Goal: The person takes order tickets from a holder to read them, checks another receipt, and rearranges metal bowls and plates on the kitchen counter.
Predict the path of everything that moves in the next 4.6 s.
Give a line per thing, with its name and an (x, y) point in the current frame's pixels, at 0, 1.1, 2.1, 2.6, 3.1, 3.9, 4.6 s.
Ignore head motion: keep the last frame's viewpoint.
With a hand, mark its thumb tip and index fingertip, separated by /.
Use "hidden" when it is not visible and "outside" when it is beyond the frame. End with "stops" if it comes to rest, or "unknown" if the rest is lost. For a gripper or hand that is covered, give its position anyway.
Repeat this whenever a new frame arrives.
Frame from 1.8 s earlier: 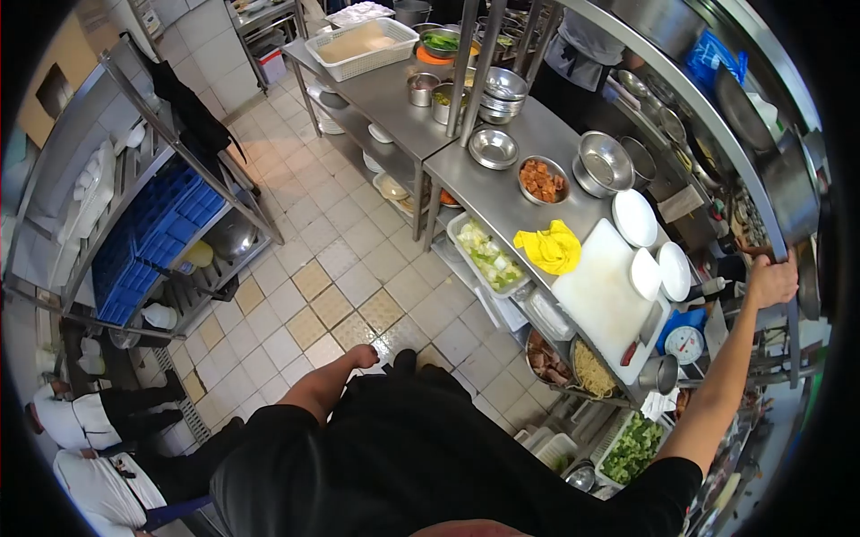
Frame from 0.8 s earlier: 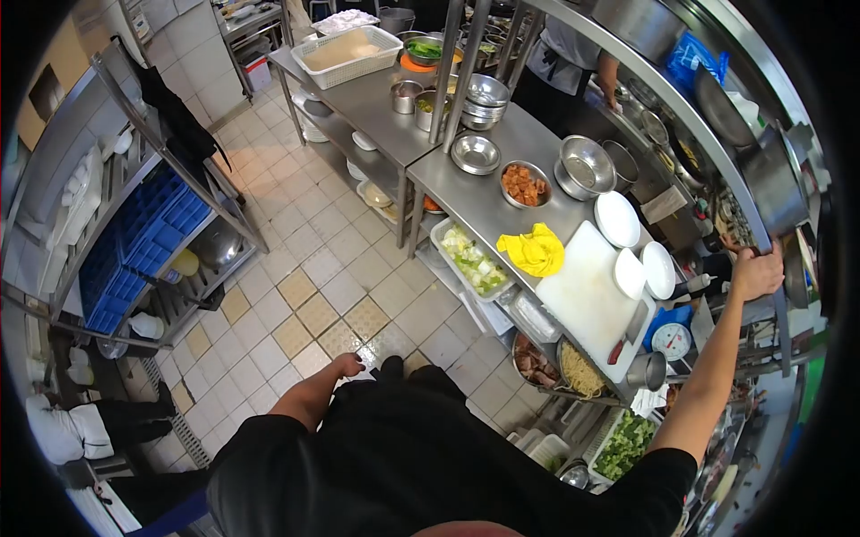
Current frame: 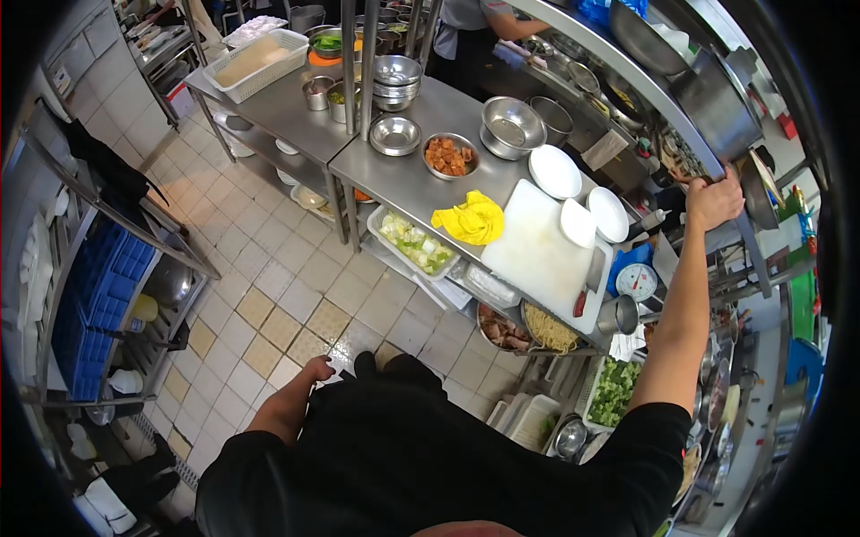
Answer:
left hand: (335, 373)/(329, 361) (325, 267)/(375, 270) (298, 239)/(336, 227) (310, 379)/(310, 376) (327, 358)/(326, 358) (326, 368)/(327, 369) (333, 360)/(330, 362)
right hand: (710, 180)/(728, 167) (707, 177)/(722, 170) (701, 177)/(713, 187) (712, 178)/(725, 170) stops

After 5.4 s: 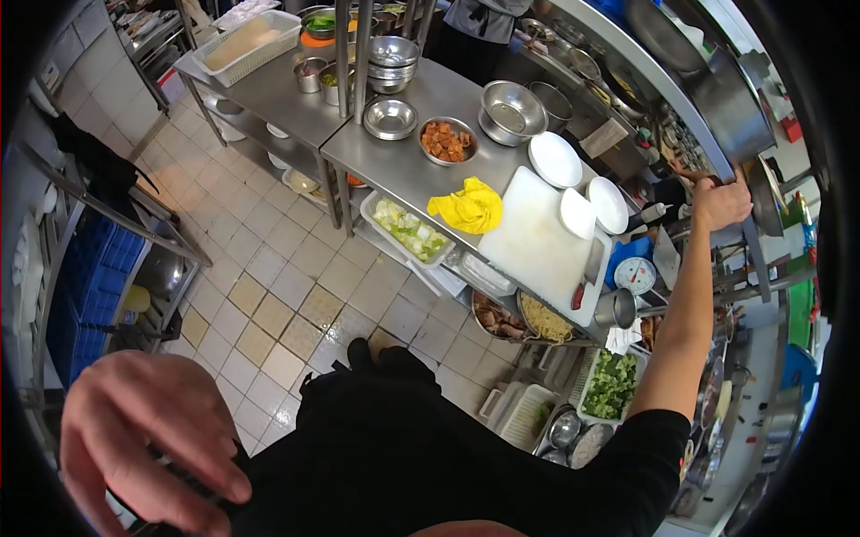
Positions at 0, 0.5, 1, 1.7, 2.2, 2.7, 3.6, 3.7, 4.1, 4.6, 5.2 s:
left hand: (198, 523)/outside outside outside outside (207, 267)/(228, 235) (295, 390)/(295, 389) (275, 378)/(279, 377) (275, 375)/(278, 373) (236, 304)/(229, 305) (138, 150)/(150, 156) (157, 95)/(165, 103)

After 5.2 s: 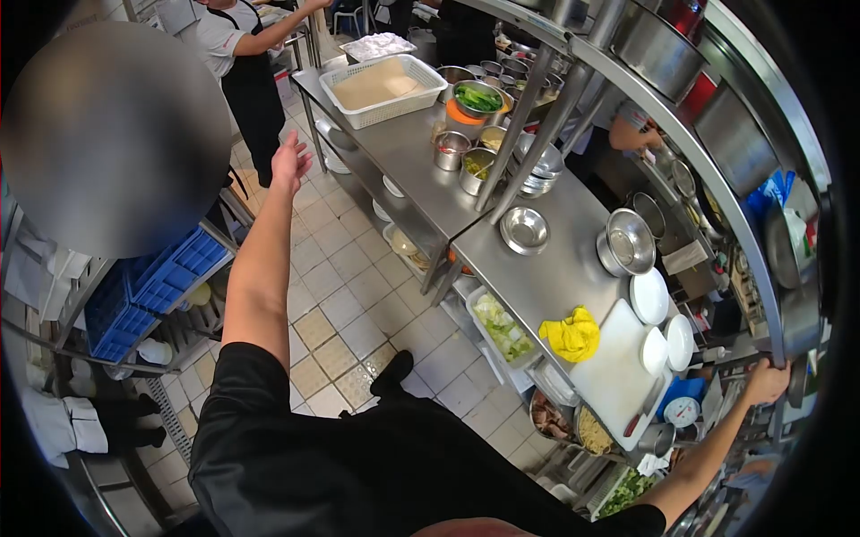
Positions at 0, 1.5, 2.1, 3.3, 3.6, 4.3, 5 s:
white paper order ticket: hidden hidden (328, 34) (321, 142) (314, 188) (313, 192) (466, 210)
small white square plate: hidden hidden hidden hidden (391, 187) (430, 224) (508, 302)
left hand: (295, 132)/(299, 140) outside (322, 33)/(325, 34) (311, 142)/(315, 145) (307, 187)/(311, 191) (307, 190)/(310, 194) (462, 200)/(465, 201)
right hand: (775, 362)/(789, 359) (407, 295)/(411, 302) (417, 229)/(418, 234) (410, 195)/(410, 200) (410, 189)/(410, 194) (396, 213)/(402, 215) (510, 321)/(514, 325)

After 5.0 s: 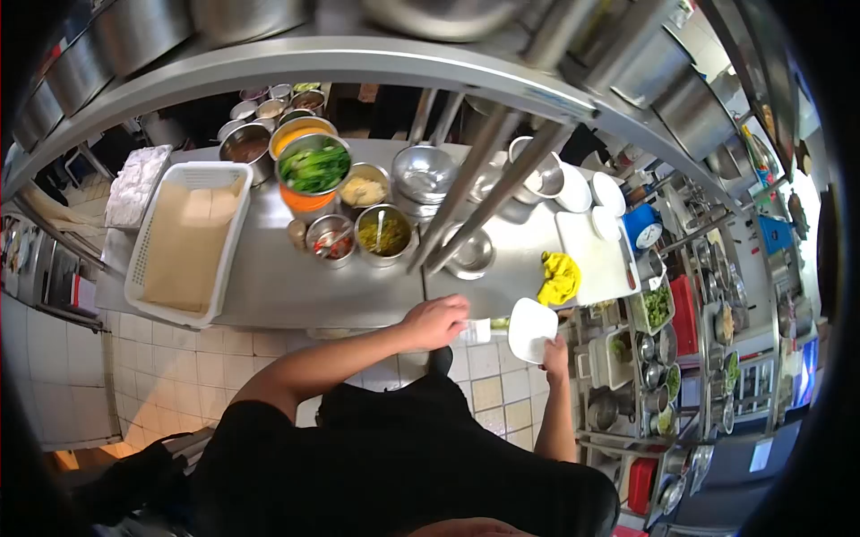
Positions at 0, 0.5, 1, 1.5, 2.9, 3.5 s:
white paper order ticket: (474, 330) (505, 221) hidden hidden (439, 344) (392, 280)
small white square plate: (532, 330) (555, 173) (471, 166) (485, 168) (490, 168) (506, 173)
small steel bowl: (486, 183) (494, 181) (545, 246) (552, 262) (433, 307) (401, 222)
left hand: (460, 324)/(459, 319) (499, 211)/(494, 211) (541, 279)/(537, 277) (531, 305)/(529, 301) (431, 356)/(427, 357) (383, 280)/(381, 278)
right hand: (546, 340)/(546, 337) (569, 180)/(566, 177) (483, 171)/(478, 169) (525, 188)/(517, 204) (497, 183)/(496, 182) (537, 282)/(538, 269)

